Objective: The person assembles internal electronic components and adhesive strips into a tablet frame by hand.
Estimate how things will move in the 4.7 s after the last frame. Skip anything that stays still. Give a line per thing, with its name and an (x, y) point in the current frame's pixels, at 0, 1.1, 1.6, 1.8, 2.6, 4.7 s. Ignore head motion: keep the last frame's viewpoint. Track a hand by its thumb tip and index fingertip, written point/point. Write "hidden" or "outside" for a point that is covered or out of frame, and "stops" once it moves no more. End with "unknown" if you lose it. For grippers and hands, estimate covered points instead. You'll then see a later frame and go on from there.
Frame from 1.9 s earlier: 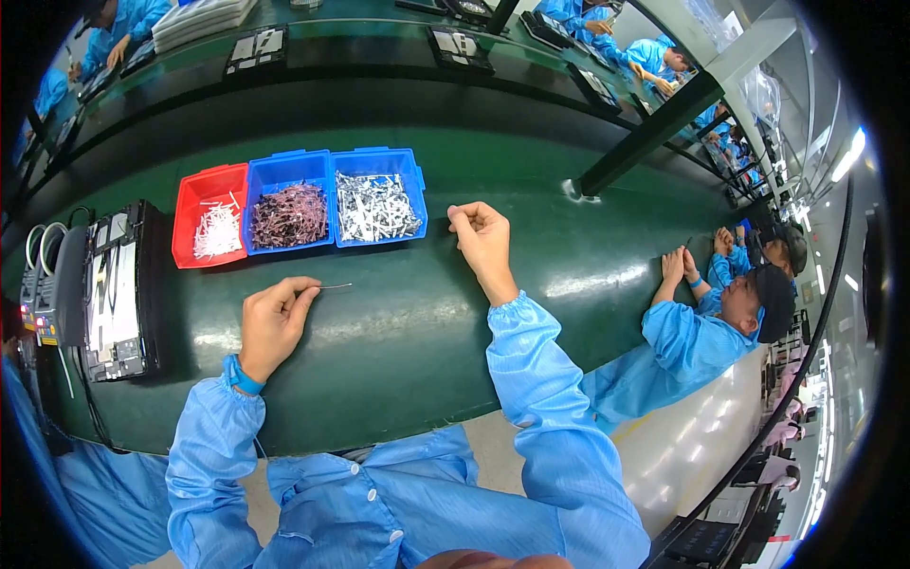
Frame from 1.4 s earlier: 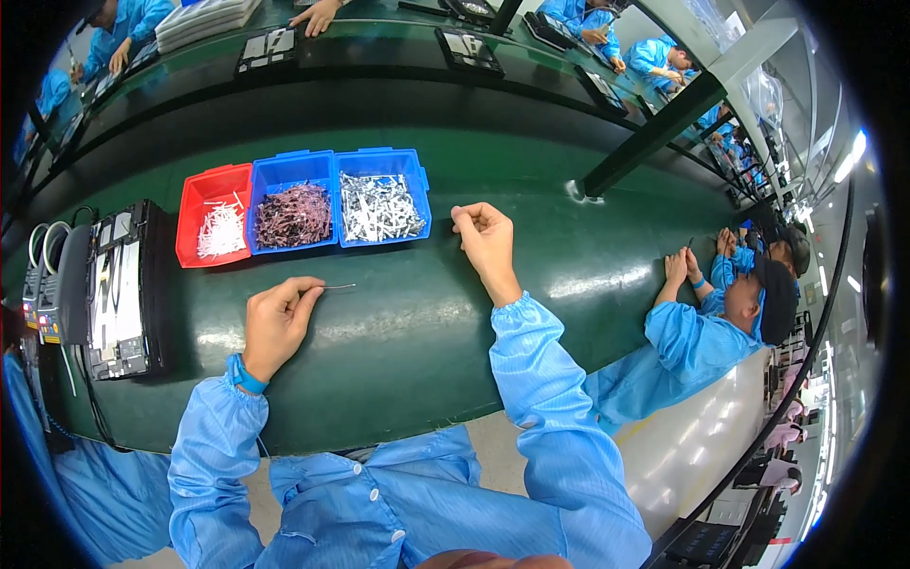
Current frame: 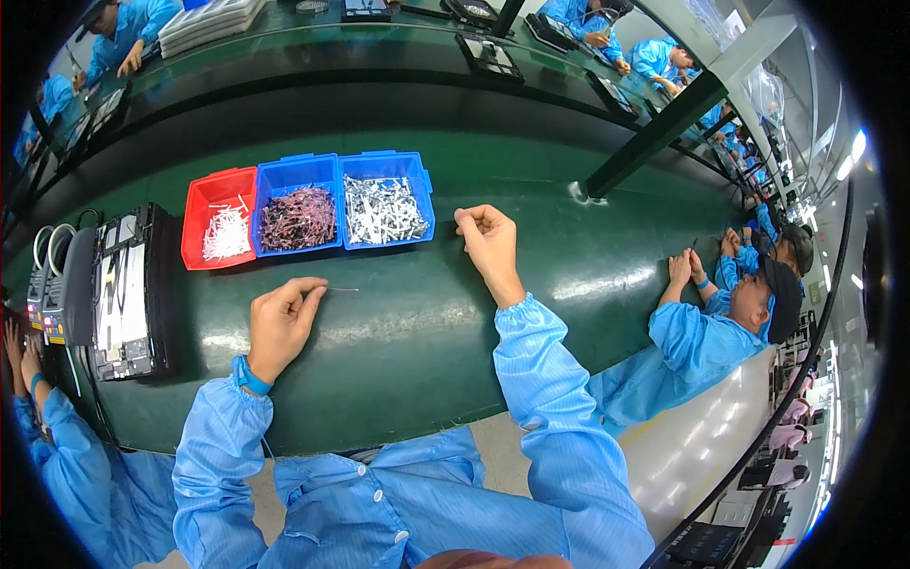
thin dark adhesive strip: (341, 289) (335, 302) (341, 292) (340, 290) hidden (317, 286)
left hand: (319, 292)/(319, 282) (315, 307)/(326, 305) (313, 307)/(321, 305) (312, 306)/(320, 304) (312, 296)/(325, 299) (309, 292)/(315, 298)

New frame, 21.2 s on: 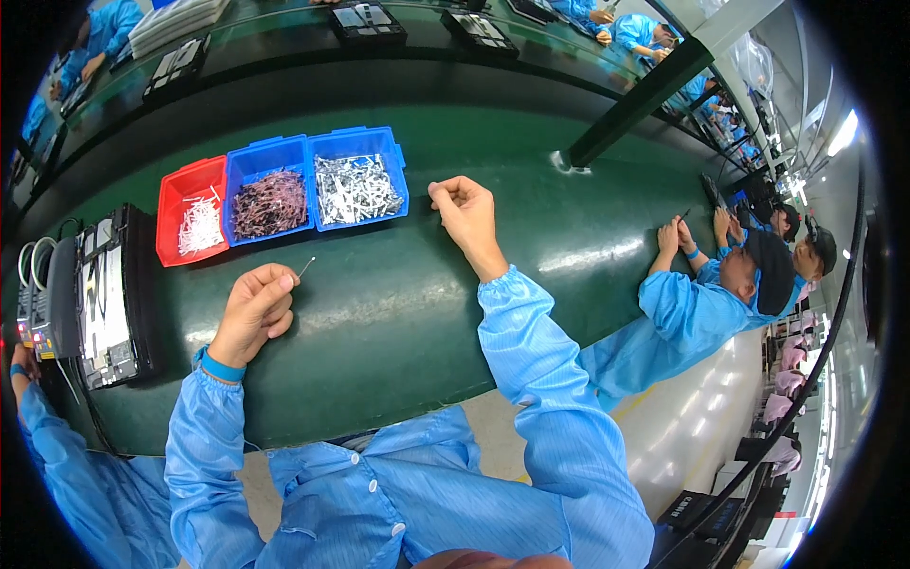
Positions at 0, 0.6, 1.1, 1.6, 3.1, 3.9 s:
thin dark adhesive strip: (306, 267) (304, 263) (305, 265) (302, 267) (404, 299) (401, 277)
left hand: (287, 278)/(294, 285) (286, 274)/(293, 282) (287, 276)/(294, 283) (285, 277)/(291, 285) (379, 309)/(377, 300) (378, 287)/(377, 283)
right hand: (433, 186)/(434, 193) (432, 186)/(433, 194) (433, 188)/(434, 195) (431, 187)/(433, 195) (435, 191)/(438, 199) (449, 174)/(450, 184)

